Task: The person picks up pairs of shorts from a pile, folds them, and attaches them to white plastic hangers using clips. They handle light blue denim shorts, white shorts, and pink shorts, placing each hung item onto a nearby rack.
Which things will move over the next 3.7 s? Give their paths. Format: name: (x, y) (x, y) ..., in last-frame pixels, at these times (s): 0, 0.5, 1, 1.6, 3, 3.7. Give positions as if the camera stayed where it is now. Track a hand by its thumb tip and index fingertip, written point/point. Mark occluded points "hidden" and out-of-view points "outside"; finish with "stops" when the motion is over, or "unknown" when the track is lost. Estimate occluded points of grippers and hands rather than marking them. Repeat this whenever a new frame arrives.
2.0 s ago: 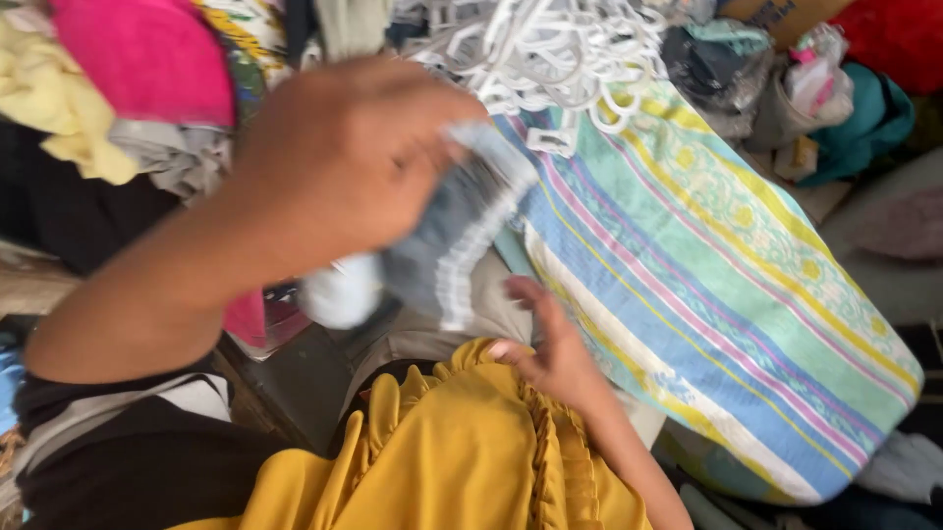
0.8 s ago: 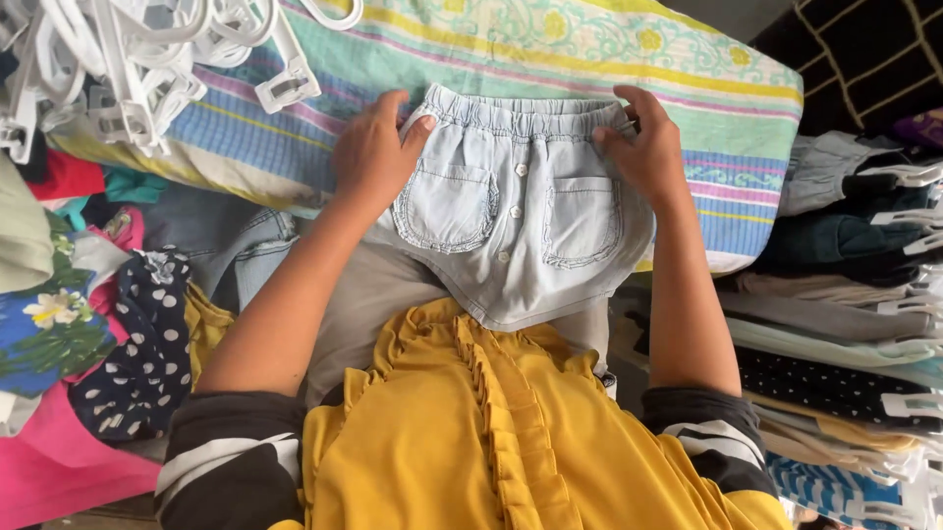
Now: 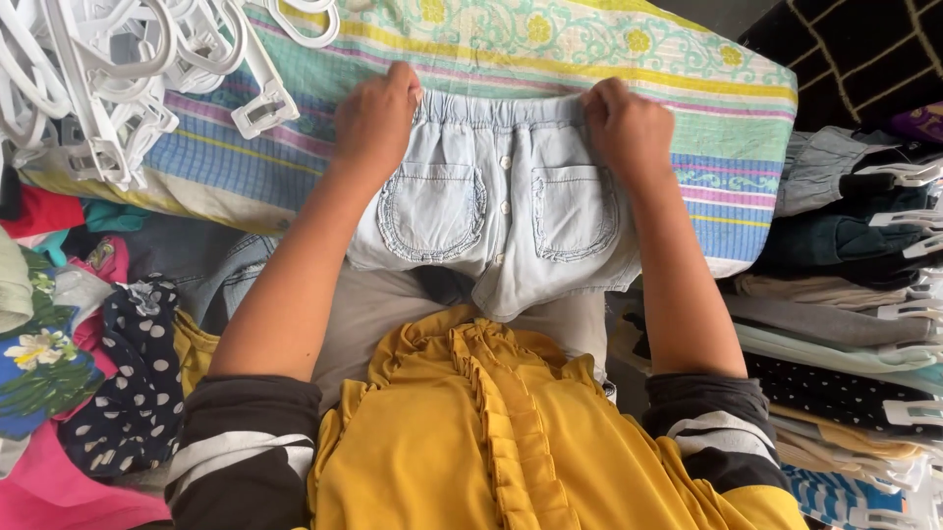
light blue denim shorts: (504, 199) (507, 195) (552, 314) (512, 247) (506, 243) (501, 255)
left hand: (416, 93)/(409, 93) (418, 128)/(400, 113) (390, 275)/(369, 253) (432, 166)/(427, 132) (443, 155)/(420, 142) (442, 141)/(413, 146)
right hand: (595, 94)/(599, 102) (600, 132)/(608, 113) (736, 276)/(758, 245) (607, 178)/(622, 151) (599, 151)/(597, 143) (608, 152)/(594, 145)

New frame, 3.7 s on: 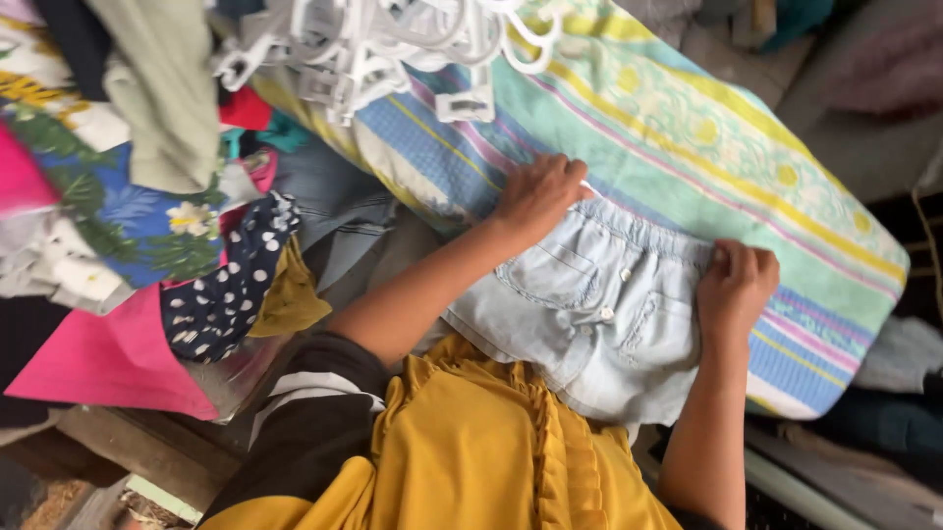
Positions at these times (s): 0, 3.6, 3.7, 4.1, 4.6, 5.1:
light blue denim shorts: (597, 306) (597, 309) (587, 306) (608, 311) (609, 286) (614, 306)
white plastic clip hanger: hidden hidden hidden (655, 174) (698, 229) (657, 235)
right hand: (733, 257)/(723, 246) (732, 263)/(724, 251) (728, 263)/(721, 251) (751, 267)/(757, 255) (720, 311)/(712, 287) (733, 257)/(712, 240)

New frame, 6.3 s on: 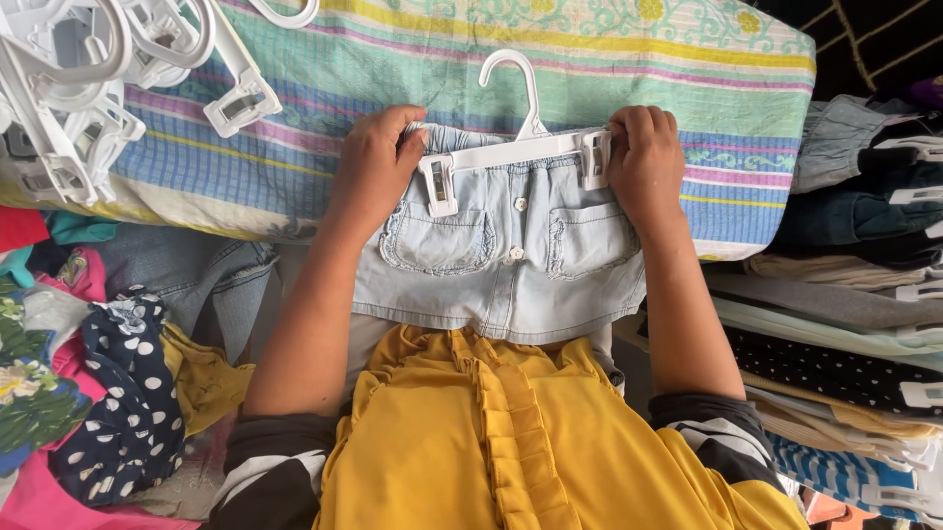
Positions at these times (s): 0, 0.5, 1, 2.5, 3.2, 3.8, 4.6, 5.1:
light blue denim shorts: (513, 238) (509, 256) (505, 254) (502, 254) (500, 257) (512, 249) (516, 242) (523, 236)
white plastic clip hanger: (520, 149) (535, 148) (577, 143) (553, 101) (542, 107) (513, 94) (494, 96) (515, 92)
left hand: (420, 130)/(421, 112) (426, 138)/(428, 124) (427, 144)/(419, 111) (421, 149)/(418, 147) (420, 142)/(408, 135) (402, 136)/(404, 126) (566, 84)/(570, 83) (621, 54)/(606, 66)
right hand: (621, 124)/(618, 129) (455, 163)/(448, 150) (478, 135)/(468, 125) (442, 134)/(442, 125) (443, 121)/(420, 111) (617, 127)/(601, 113) (613, 138)/(622, 135) (631, 138)/(633, 138)

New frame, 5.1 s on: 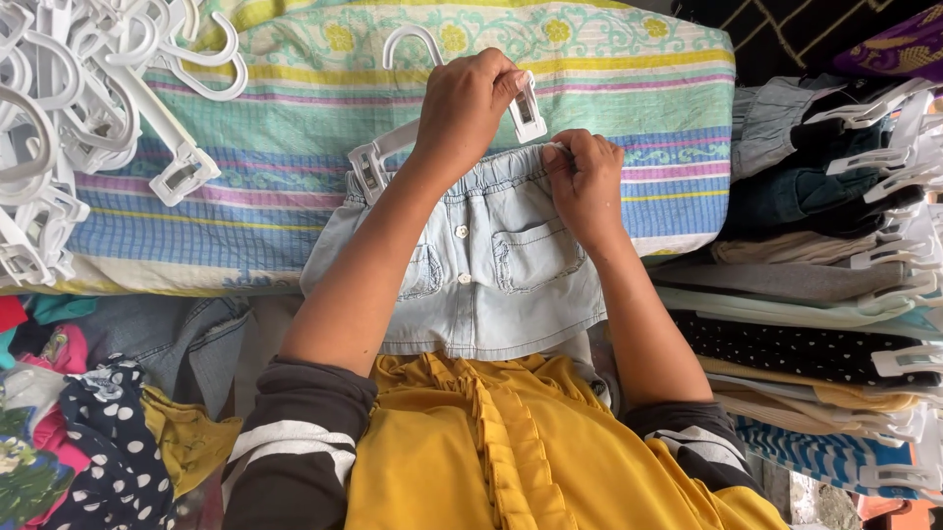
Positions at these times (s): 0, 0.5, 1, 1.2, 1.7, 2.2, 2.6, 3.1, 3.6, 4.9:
white plastic clip hanger: (435, 125) (430, 137) (430, 143) (426, 141) (428, 141) (427, 143) (428, 145) (422, 143) (426, 149) (426, 155)
left hand: (520, 77)/(511, 89) (509, 86)/(513, 85) (517, 95)/(519, 93) (508, 90)/(511, 85) (512, 95)/(516, 86) (509, 90)/(514, 89) (510, 93)/(516, 92) (502, 81)/(504, 77) (488, 95)/(508, 101) (507, 117)/(508, 111)
right hand: (551, 151)/(554, 150) (550, 150)/(549, 147) (556, 146)/(555, 143) (557, 155)/(553, 150) (555, 150)/(553, 146) (553, 148)/(551, 145) (550, 146)/(550, 141) (550, 145)/(544, 142) (544, 138)/(542, 134) (538, 153)/(536, 149)

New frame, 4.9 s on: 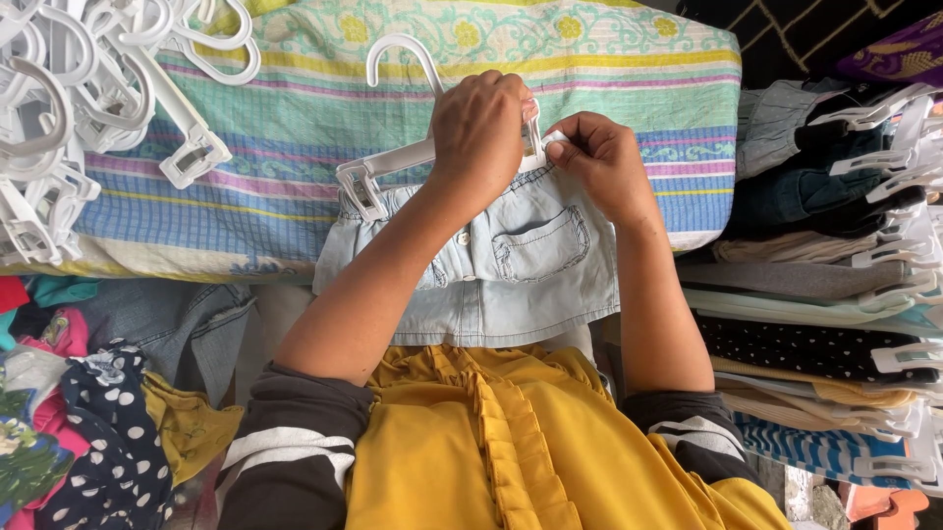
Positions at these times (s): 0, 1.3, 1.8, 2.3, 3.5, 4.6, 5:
light blue denim shorts: (474, 253) (465, 260) (469, 266) (463, 274) (459, 300) (471, 270) (477, 269)
white plastic clip hanger: (436, 147) (467, 151) (484, 160) (484, 166) (497, 201) (465, 163) (469, 165)
left hand: (519, 110)/(520, 105) (341, 192)/(334, 171) (388, 210)/(372, 200) (374, 220)/(370, 210) (397, 240)/(397, 236) (352, 195)/(357, 184) (360, 199)/(358, 187)
right hand: (549, 146)/(548, 143) (547, 175)/(550, 149) (553, 175)/(568, 142) (390, 182)/(382, 165) (416, 225)/(413, 213) (440, 197)/(436, 177) (452, 201)/(451, 186)

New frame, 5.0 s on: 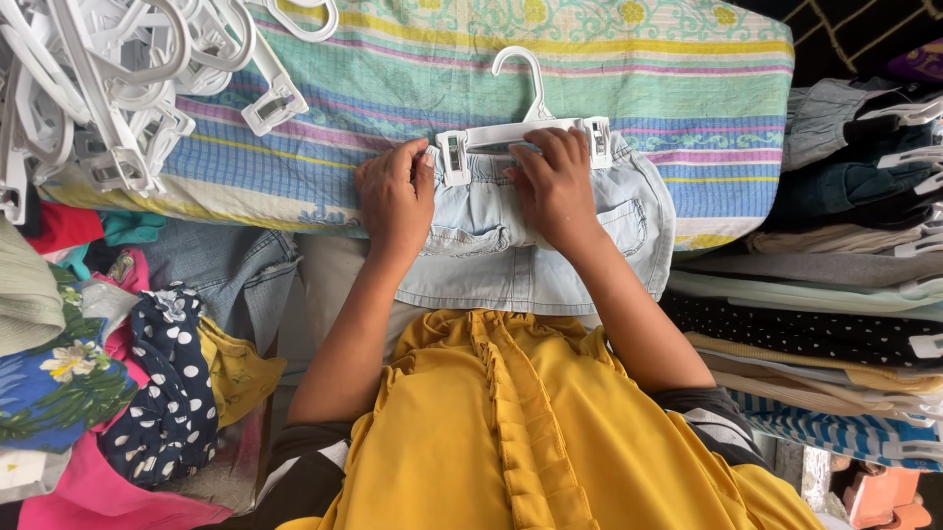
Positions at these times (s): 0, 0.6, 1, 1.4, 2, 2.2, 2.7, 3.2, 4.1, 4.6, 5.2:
light blue denim shorts: (530, 233) (527, 231) (521, 231) (528, 234) (513, 237) (514, 238) (515, 240) (532, 231) (540, 235) (543, 235) (535, 211)
white plastic clip hanger: (532, 130) (530, 129) (541, 135) (552, 145) (548, 156) (549, 158) (546, 156) (545, 138) (548, 138) (548, 136) (545, 125)
left hand: (425, 155)/(423, 145) (535, 160)/(538, 148) (593, 166)/(575, 164) (607, 173)/(593, 174) (600, 187)/(586, 193) (603, 187)/(589, 195) (605, 175)/(592, 179) (442, 174)/(432, 151) (440, 174)/(432, 159) (441, 174)/(434, 157) (437, 165)/(434, 148)
right hand: (511, 164)/(512, 150) (615, 140)/(622, 134) (640, 154)/(635, 151) (654, 163)/(650, 160) (643, 152)/(633, 144) (645, 151)/(633, 148) (644, 150)/(630, 143) (628, 127)/(633, 115) (614, 130)/(623, 122) (613, 128)/(618, 121) (612, 119)/(614, 116)

